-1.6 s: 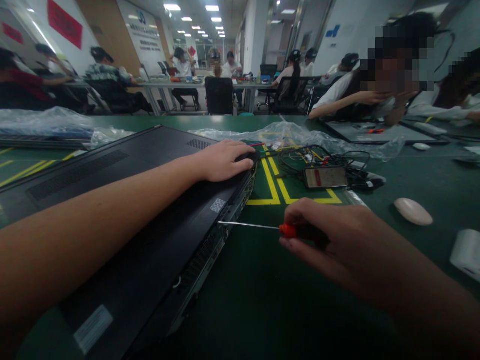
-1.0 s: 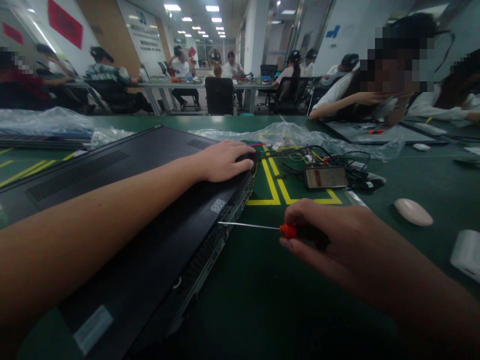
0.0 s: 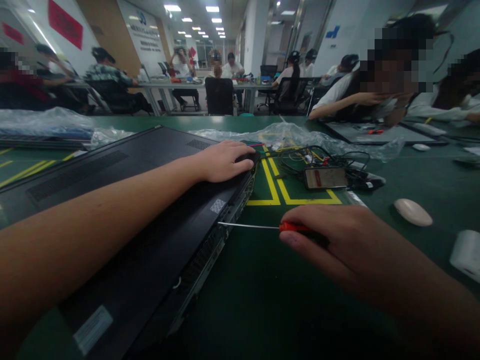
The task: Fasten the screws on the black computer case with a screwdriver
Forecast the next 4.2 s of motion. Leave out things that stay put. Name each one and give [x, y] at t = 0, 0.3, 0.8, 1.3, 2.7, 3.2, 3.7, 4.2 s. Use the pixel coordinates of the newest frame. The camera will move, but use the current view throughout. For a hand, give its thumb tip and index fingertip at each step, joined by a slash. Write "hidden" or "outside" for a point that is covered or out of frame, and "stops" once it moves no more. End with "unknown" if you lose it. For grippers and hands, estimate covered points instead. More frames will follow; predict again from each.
right hand: [281, 230]/[284, 240] [288, 238]/[285, 233] [296, 238]/[286, 235] [295, 237]/[286, 235] [290, 235]/[285, 234] [284, 237]/[285, 237] [292, 237]/[286, 234] [291, 237]/[286, 234]

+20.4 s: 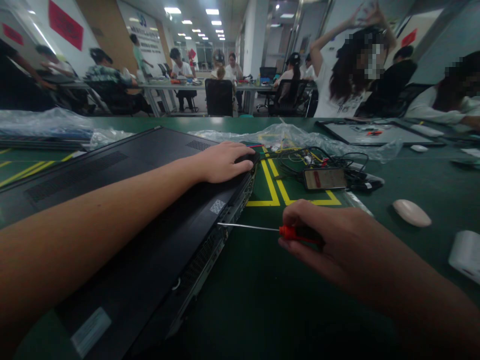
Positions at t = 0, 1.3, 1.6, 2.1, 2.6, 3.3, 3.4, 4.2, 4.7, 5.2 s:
right hand: [292, 237]/[288, 237] [286, 237]/[285, 236] [280, 234]/[284, 241] [291, 240]/[285, 233] [294, 239]/[288, 237] [293, 238]/[287, 238] [291, 238]/[286, 238] [280, 236]/[281, 237] [291, 237]/[286, 236] [290, 236]/[285, 235]

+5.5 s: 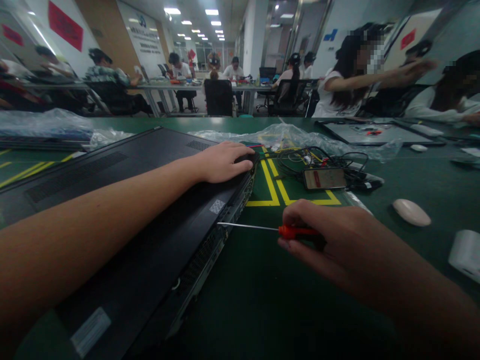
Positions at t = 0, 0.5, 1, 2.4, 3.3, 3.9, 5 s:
right hand: [290, 238]/[286, 236] [287, 237]/[285, 237] [280, 231]/[284, 244] [281, 236]/[283, 239] [290, 239]/[288, 238] [287, 239]/[286, 239] [279, 239]/[278, 232]

